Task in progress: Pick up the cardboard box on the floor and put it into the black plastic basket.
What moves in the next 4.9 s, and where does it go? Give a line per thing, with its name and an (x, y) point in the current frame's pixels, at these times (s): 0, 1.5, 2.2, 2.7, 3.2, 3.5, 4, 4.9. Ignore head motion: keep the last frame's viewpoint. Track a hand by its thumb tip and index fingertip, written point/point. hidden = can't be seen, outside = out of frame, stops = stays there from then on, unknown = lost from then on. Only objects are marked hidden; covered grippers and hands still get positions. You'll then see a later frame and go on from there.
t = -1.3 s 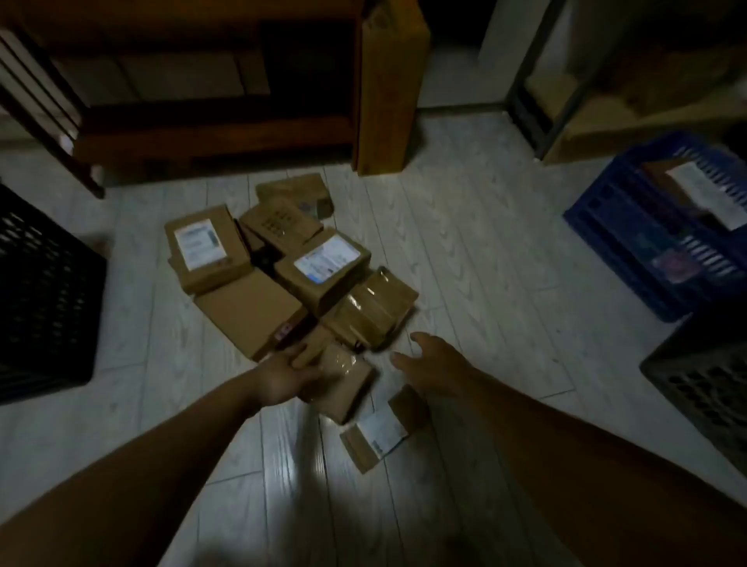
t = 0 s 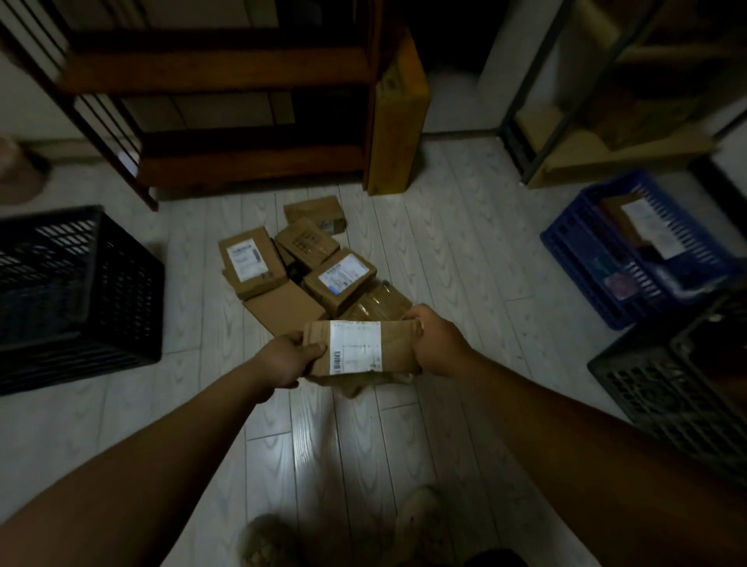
small oblong cardboard box with white label: (362, 347) hidden outside outside (7, 288) (16, 291) (8, 285) outside

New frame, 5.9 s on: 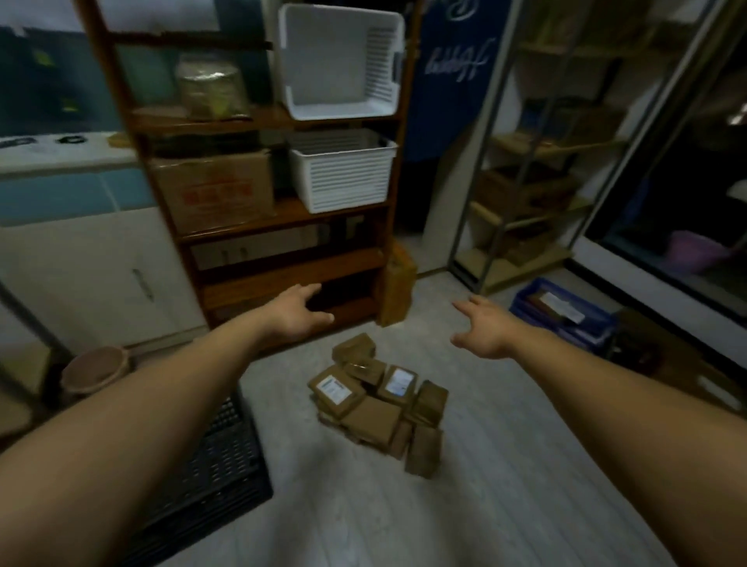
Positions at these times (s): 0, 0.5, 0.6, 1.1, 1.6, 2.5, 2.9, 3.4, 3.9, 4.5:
tape-wrapped cardboard box with torn label: (430, 402) (430, 402) (430, 402) (430, 402) (430, 399) (390, 263) (383, 199) (275, 169) (27, 304) (79, 307)
left hand: (334, 315)/(319, 282) (411, 312)/(397, 297) (412, 313)/(400, 305) (436, 358)/(421, 358) (430, 391)/(428, 393) (385, 275)/(372, 261) (355, 175)/(357, 200) (241, 176)/(225, 166) outside (66, 309)/(52, 317)
right hand: (449, 333)/(455, 295) (480, 335)/(484, 311) (465, 336)/(470, 316) (458, 363)/(459, 363) (433, 405)/(433, 402) (396, 268)/(403, 243) (400, 181)/(404, 193) (289, 157)/(291, 146) (49, 245)/(94, 235) (86, 294)/(114, 287)

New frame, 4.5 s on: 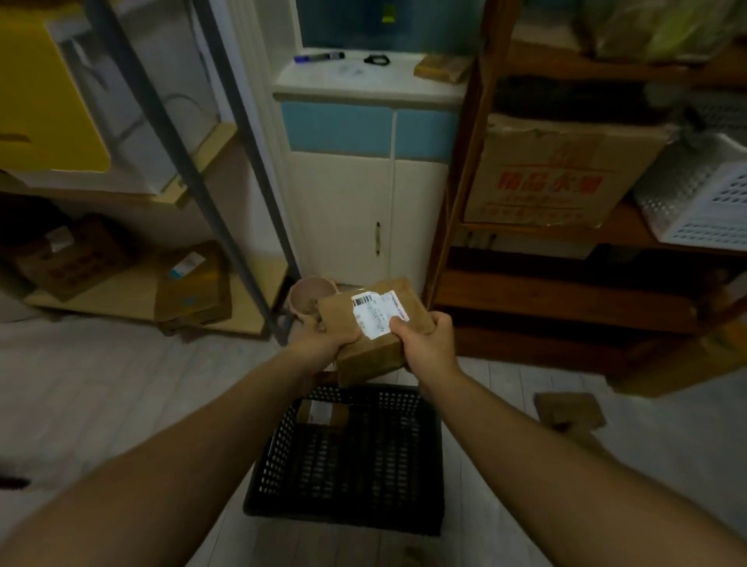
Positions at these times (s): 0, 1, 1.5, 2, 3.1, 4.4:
tape-wrapped cardboard box with torn label: (373, 327) (318, 452) (315, 446) (311, 441) (314, 464) (314, 464)
left hand: (363, 329)/(339, 319) (305, 452)/(301, 438) (305, 451)/(301, 439) (312, 453)/(305, 434) outside/(564, 506) outside
right hand: (388, 317)/(416, 310) (326, 461)/(337, 453) (322, 453)/(329, 451) (311, 447)/(326, 426) outside outside

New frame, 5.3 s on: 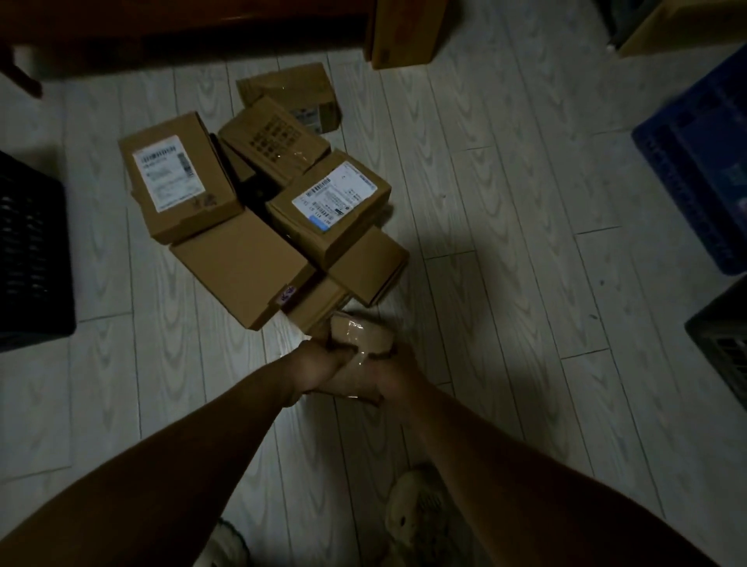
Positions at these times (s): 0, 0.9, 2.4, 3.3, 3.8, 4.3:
small cardboard box with clear tape strip: (356, 354) hidden hidden outside outside outside

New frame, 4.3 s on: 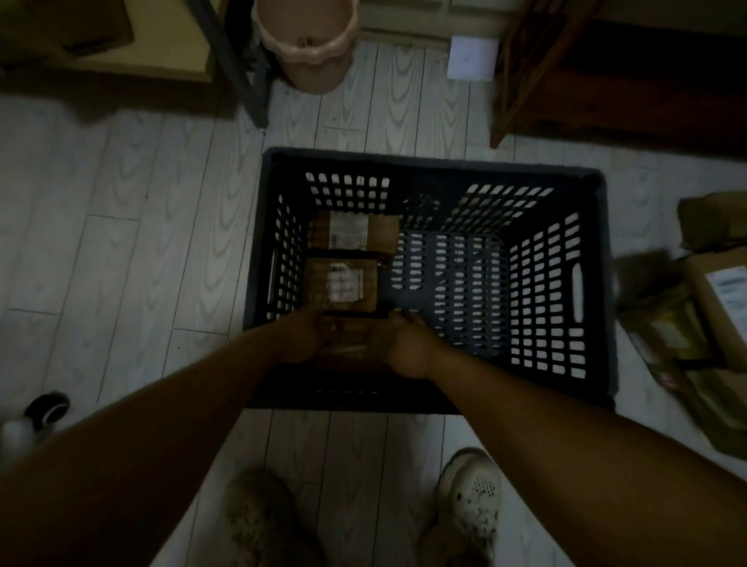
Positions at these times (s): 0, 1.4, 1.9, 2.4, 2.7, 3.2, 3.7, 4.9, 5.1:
flat cardboard box with large barcode label: (724, 298) (724, 298) (724, 298) (724, 298) (724, 298) (721, 305) outside hidden hidden

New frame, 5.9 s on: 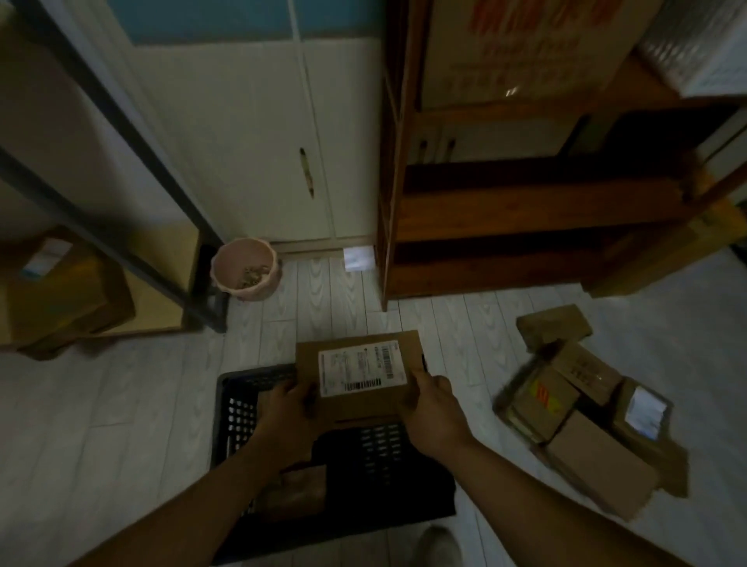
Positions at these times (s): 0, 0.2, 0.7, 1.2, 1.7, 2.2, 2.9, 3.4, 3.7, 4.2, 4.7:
flat cardboard box with large barcode label: (361, 376) (358, 391) (361, 399) (368, 397) (370, 398) (370, 398) (370, 398) (370, 398) hidden hidden hidden
plain flat cardboard box: (602, 464) (602, 464) (602, 464) (602, 464) (602, 464) (602, 464) (602, 464) (602, 464) (602, 464) (595, 461) (571, 452)
left hand: (336, 413)/(324, 379) (343, 416)/(327, 402) (355, 416)/(348, 402) (360, 415)/(357, 403) (341, 425)/(321, 396) outside/(323, 423) unknown
right hand: (402, 401)/(402, 369) (384, 416)/(388, 390) (376, 415)/(386, 396) (367, 412)/(386, 396) (383, 408)/(386, 402) (571, 526)/(577, 403) unknown

